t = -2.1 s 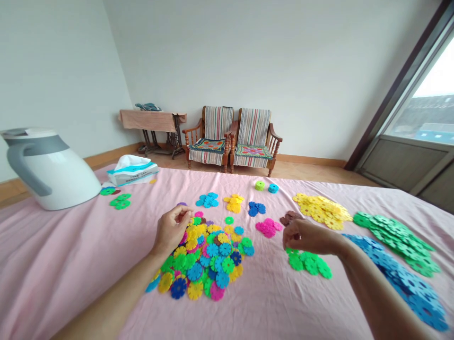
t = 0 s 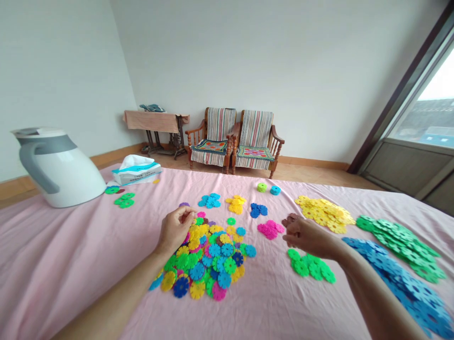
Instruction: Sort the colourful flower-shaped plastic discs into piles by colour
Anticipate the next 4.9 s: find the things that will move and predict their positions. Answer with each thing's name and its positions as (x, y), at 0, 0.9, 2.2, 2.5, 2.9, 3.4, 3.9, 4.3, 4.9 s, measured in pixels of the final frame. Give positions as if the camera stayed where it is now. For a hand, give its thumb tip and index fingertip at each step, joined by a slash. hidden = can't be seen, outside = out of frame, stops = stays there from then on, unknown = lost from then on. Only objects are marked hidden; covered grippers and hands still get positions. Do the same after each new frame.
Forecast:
light blue flower disc: (250, 250) (247, 240) (218, 195) stops
light blue flower disc: (240, 230) (240, 230) (240, 230) (242, 230) (242, 228) (209, 198) stops
green flower disc: (231, 221) (231, 221) (231, 221) (231, 221) (231, 221) (231, 221) (231, 221) (232, 219) (246, 225)
left hand: (195, 213)/(197, 214) (206, 222)/(210, 220) (215, 200)/(217, 200) (241, 231)/(245, 227) (240, 232)/(244, 229) (206, 197)/(207, 195) (227, 215)/(229, 216) (231, 222)/(234, 219) (244, 225)/(244, 222)
right hand: (286, 237)/(295, 248) (253, 242)/(248, 237) (253, 227)/(251, 233) (261, 221)/(257, 232) (259, 222)/(256, 232) (257, 223)/(254, 233) (255, 223)/(253, 234) (254, 225)/(253, 236) (250, 228)/(250, 227)

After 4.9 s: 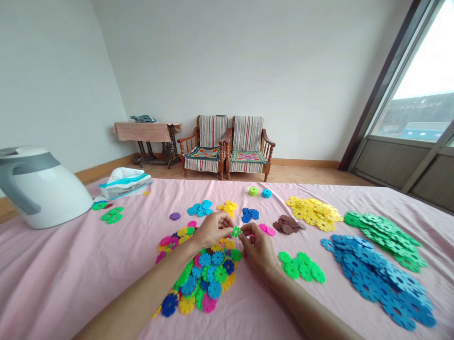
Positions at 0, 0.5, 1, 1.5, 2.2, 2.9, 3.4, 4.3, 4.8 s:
green flower disc: (236, 231) (244, 235) (293, 268) hidden hidden hidden hidden hidden hidden
yellow flower disc: hidden (222, 238) (222, 238) (222, 238) (229, 217) (224, 218) stops
yellow flower disc: hidden (226, 244) (226, 244) (226, 244) (226, 244) (222, 238) (227, 224) stops
left hand: (234, 231)/(234, 228) (217, 228)/(215, 230) (192, 223)/(190, 226) (191, 227)/(194, 229) (193, 230)/(197, 231) stops
right hand: (240, 234)/(240, 233) (249, 233)/(245, 236) (274, 232)/(283, 243) (234, 247)/(232, 242) (236, 221)/(234, 219) (227, 239)/(226, 237) (237, 219)/(235, 219) (224, 255)/(220, 252) (215, 256)/(210, 251)

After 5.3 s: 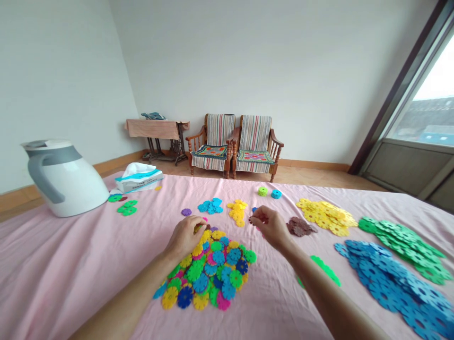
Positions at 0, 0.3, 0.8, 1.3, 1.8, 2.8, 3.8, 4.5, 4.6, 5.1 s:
brown flower disc: (253, 221) (300, 218) (299, 220) (298, 221) hidden hidden hidden hidden hidden hidden
dark blue flower disc: (242, 266) (242, 266) (242, 266) (242, 266) (240, 262) (262, 214) stops
green flower disc: (250, 257) (250, 257) (250, 257) (250, 257) (250, 257) (250, 257) (266, 247) (297, 259) stops
right hand: (253, 219)/(254, 221) (303, 214)/(302, 216) (265, 227)/(261, 228) (237, 261)/(231, 253) (245, 264)/(242, 259) (266, 218)/(263, 217) (266, 243)/(264, 252) (247, 248)/(239, 245) (244, 248)/(238, 246) (237, 255)/(234, 247)

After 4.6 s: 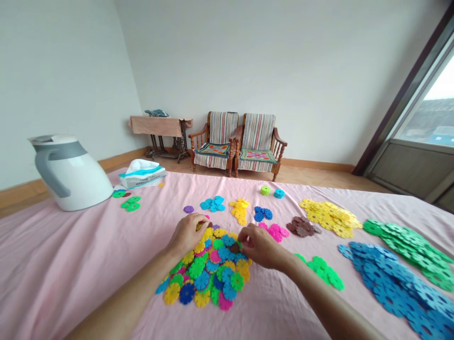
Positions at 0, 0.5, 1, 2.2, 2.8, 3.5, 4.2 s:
brown flower disc: (235, 247) (232, 245) (238, 236) (235, 252) (238, 251) (295, 217) (298, 221)
left hand: (208, 222)/(210, 227) (207, 221)/(208, 225) (201, 216)/(203, 218) (204, 218)/(205, 222) stops
right hand: (246, 247)/(240, 244) (238, 254)/(236, 245) (245, 242)/(245, 242) (245, 250)/(239, 245) (236, 256)/(233, 256) (296, 212)/(295, 212) (256, 263)/(249, 255)

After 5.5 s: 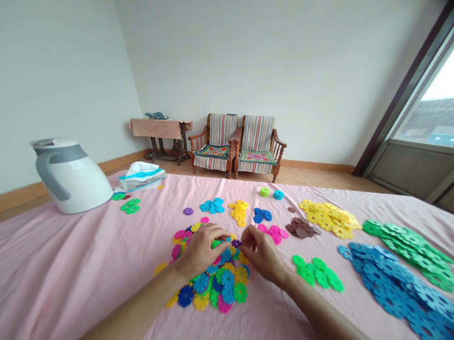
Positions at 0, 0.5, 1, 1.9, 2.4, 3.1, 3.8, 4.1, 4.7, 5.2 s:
purple flower disc: (236, 243) (191, 211) (188, 213) stops
pink flower disc: (204, 220) (204, 220) (204, 220) (206, 216) (255, 232) (259, 232) stops
yellow flower disc: (244, 257) (244, 257) (244, 257) (244, 257) (244, 257) (244, 258) (248, 237) (243, 217) (239, 218) (239, 218)
yellow flower disc: hidden hidden hidden hidden hidden hidden (233, 238) (233, 238) (234, 242) (239, 224)
left hand: (232, 243)/(233, 240) (194, 213)/(195, 213) (189, 212)/(192, 210) (205, 215)/(206, 213) (251, 229)/(256, 228) (220, 229)/(223, 228) (224, 240)/(227, 238) (226, 247)/(232, 242) (225, 249)/(231, 249) (219, 236)/(224, 237)
right hand: (244, 248)/(243, 245) (247, 240)/(245, 240) (248, 242)/(245, 244) (254, 249)/(249, 249) (287, 228)/(284, 230) (250, 261)/(241, 257) (252, 236)/(250, 237) (246, 218)/(243, 217) (235, 250)/(235, 243) (246, 225)/(244, 220)

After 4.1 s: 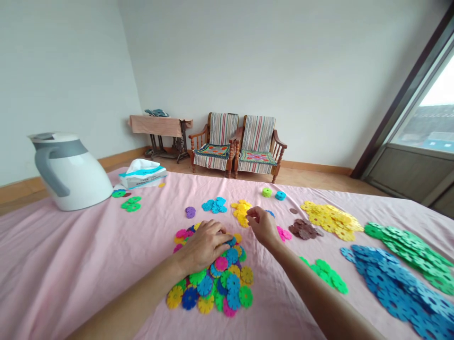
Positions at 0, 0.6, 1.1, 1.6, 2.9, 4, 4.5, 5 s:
yellow flower disc: (237, 238) (239, 243) (244, 224) (244, 224) (244, 224) (244, 224) hidden hidden
yellow flower disc: hidden (228, 237) (228, 237) (226, 237) (242, 217) stops
left hand: (231, 248)/(236, 242) (230, 249)/(235, 250) (223, 236)/(229, 237) (211, 239)/(220, 245) (207, 230)/(216, 235) stops
right hand: (250, 218)/(247, 217) (239, 250)/(239, 243) (250, 225)/(248, 220) (228, 240)/(224, 233) (221, 246)/(215, 245) (250, 263)/(243, 256) (250, 252)/(249, 251) (251, 241)/(247, 237)

